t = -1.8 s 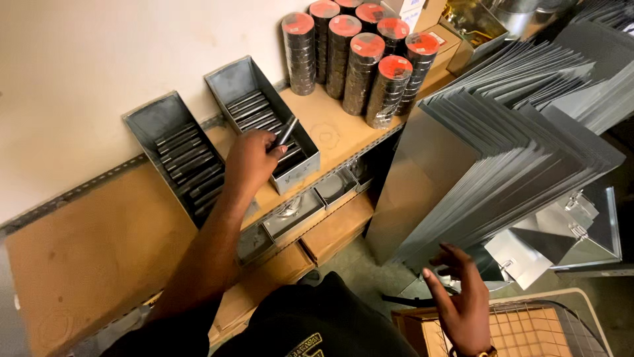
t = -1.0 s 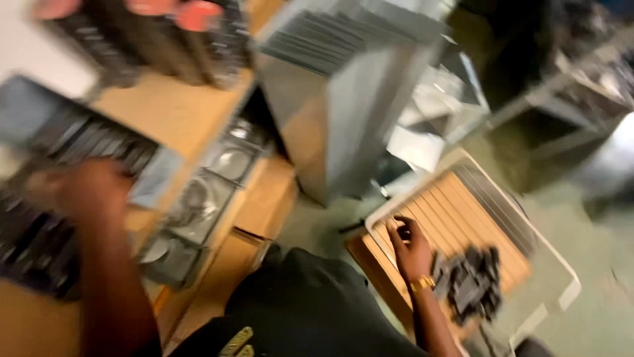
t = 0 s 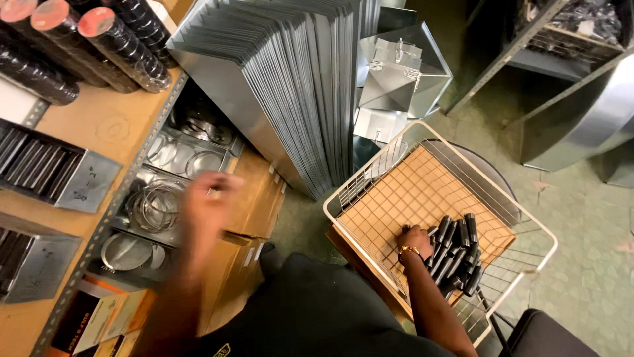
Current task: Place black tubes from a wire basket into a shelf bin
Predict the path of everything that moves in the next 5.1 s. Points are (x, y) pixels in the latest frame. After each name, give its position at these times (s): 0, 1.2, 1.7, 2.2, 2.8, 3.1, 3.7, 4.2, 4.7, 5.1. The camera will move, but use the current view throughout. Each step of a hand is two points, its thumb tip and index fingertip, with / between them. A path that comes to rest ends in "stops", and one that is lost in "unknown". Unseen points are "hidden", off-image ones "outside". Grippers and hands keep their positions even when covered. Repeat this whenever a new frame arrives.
black tube: hidden (148, 175) outside hidden hidden hidden hidden hidden hidden hidden
black tube: hidden hidden hidden hidden hidden hidden (413, 231) (405, 231) (303, 201) (124, 186)
left hand: (239, 184)/(235, 178) (166, 199)/(158, 179) outside outside (149, 145)/(144, 146) (363, 223)/(354, 221) (418, 239)/(410, 229) (412, 229)/(402, 231) (308, 196)/(317, 206) (118, 180)/(130, 180)
right hand: (410, 234)/(413, 234) (273, 209)/(274, 171) (279, 166)/(280, 147) (309, 159)/(307, 148) (340, 212)/(344, 202) (384, 249)/(388, 242) (460, 307)/(466, 303) (467, 288)/(464, 286) (374, 235)/(376, 230) (296, 198)/(299, 190)

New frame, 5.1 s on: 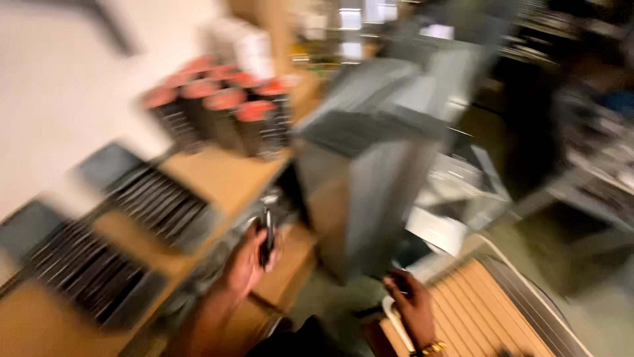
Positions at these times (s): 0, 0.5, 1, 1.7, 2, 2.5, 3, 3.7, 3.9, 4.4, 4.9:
black tube: (266, 238) (112, 155) hidden hidden hidden hidden hidden hidden hidden hidden hidden
black tube: hidden hidden hidden hidden hidden outside outside (388, 300) (330, 284) (213, 267) (152, 242)
left hand: (265, 232)/(269, 234) (121, 160)/(113, 156) (148, 177)/(142, 174) (294, 240)/(284, 239) (402, 321)/(400, 310) (409, 333)/(398, 325) (426, 332)/(419, 325) (394, 313)/(398, 294) (343, 300)/(344, 276) (216, 280)/(209, 257) (157, 249)/(145, 231)
right hand: (386, 282)/(387, 275) (339, 256)/(339, 249) (369, 276)/(371, 270) (425, 325)/(426, 319) outside outside outside (401, 311)/(405, 281) (372, 296)/(372, 265) (296, 271)/(292, 244) (261, 255)/(252, 222)

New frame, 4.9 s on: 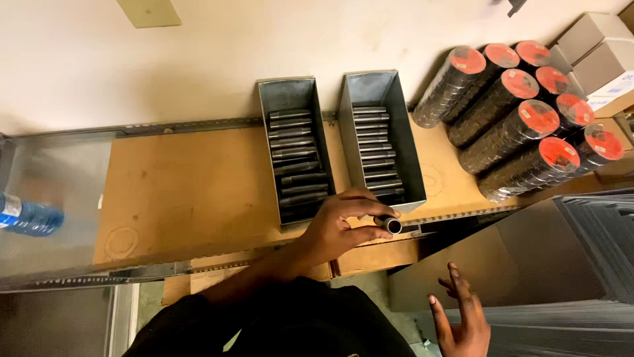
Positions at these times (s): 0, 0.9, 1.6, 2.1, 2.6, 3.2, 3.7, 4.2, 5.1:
black tube: (387, 224) (394, 118) hidden hidden hidden hidden hidden hidden hidden
black tube: hidden hidden hidden outside outside outside outside (434, 335) hidden
left hand: (390, 237)/(396, 215) (387, 132)/(391, 111) (390, 130)/(386, 124) outside outside outside outside (434, 354)/(446, 336) (358, 115)/(357, 112)
right hand: (432, 298)/(453, 265) (471, 336)/(496, 318) outside outside outside outside outside outside outside

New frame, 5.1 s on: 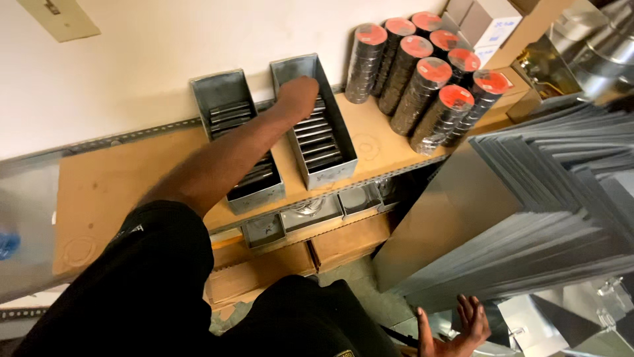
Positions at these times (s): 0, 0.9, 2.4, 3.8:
left hand: (305, 110)/(303, 108) outside outside (337, 132)/(329, 119)
right hand: (419, 310)/(482, 310) outside outside (457, 340)/(468, 331)

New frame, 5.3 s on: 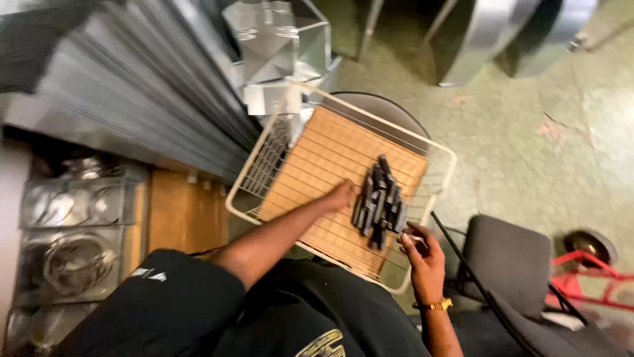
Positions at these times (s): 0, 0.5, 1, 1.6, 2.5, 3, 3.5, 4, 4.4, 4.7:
black tube: hidden hidden hidden (302, 232) outside hidden hidden hidden hidden hidden
black tube: hidden hidden (297, 192) (297, 192) (297, 192) (297, 192) (297, 192) (297, 192) (318, 196) (276, 240)
left hand: (349, 194)/(355, 194) (351, 221)/(357, 187) (338, 203)/(357, 174) (296, 254)/(294, 210) outside outside (187, 215)/(177, 211) (326, 205)/(320, 205) (328, 203)/(321, 205) (295, 243)/(299, 227)
right hand: (404, 238)/(407, 226) (371, 220)/(372, 221) (387, 256)/(384, 253) (302, 237)/(298, 233) (73, 265)/(56, 247) (106, 245)/(100, 227) (243, 230)/(245, 211) (342, 241)/(345, 230) (360, 245)/(361, 235) (307, 244)/(312, 220)

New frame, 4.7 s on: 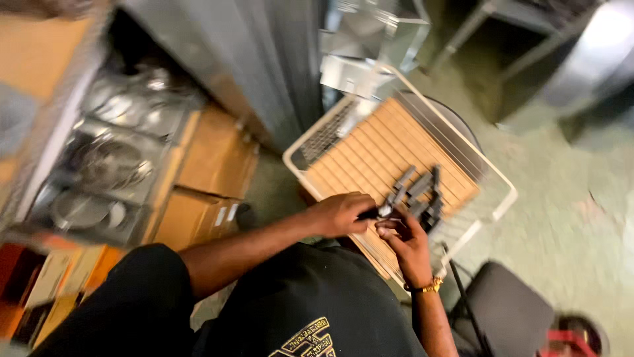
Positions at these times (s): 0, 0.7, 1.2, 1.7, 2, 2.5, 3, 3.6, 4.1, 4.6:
black tube: (371, 213) outside hidden hidden hidden hidden hidden hidden hidden hidden
black tube: (384, 206) (384, 206) (384, 206) (384, 206) (384, 206) (384, 198) (384, 208) (254, 171) outside hidden
left hand: (367, 224)/(374, 211) outside outside (225, 133)/(225, 132) (367, 211)/(357, 206) (387, 212)/(381, 203) (385, 212)/(388, 209) (262, 183)/(265, 159) outside outside
right hand: (379, 229)/(388, 209) (254, 185)/(252, 172) (264, 174)/(262, 166) (315, 196)/(316, 187) (357, 222)/(360, 212) (431, 268)/(434, 259) (411, 224)/(415, 217) (347, 162)/(354, 161) (290, 133)/(322, 124) (239, 137)/(265, 116)

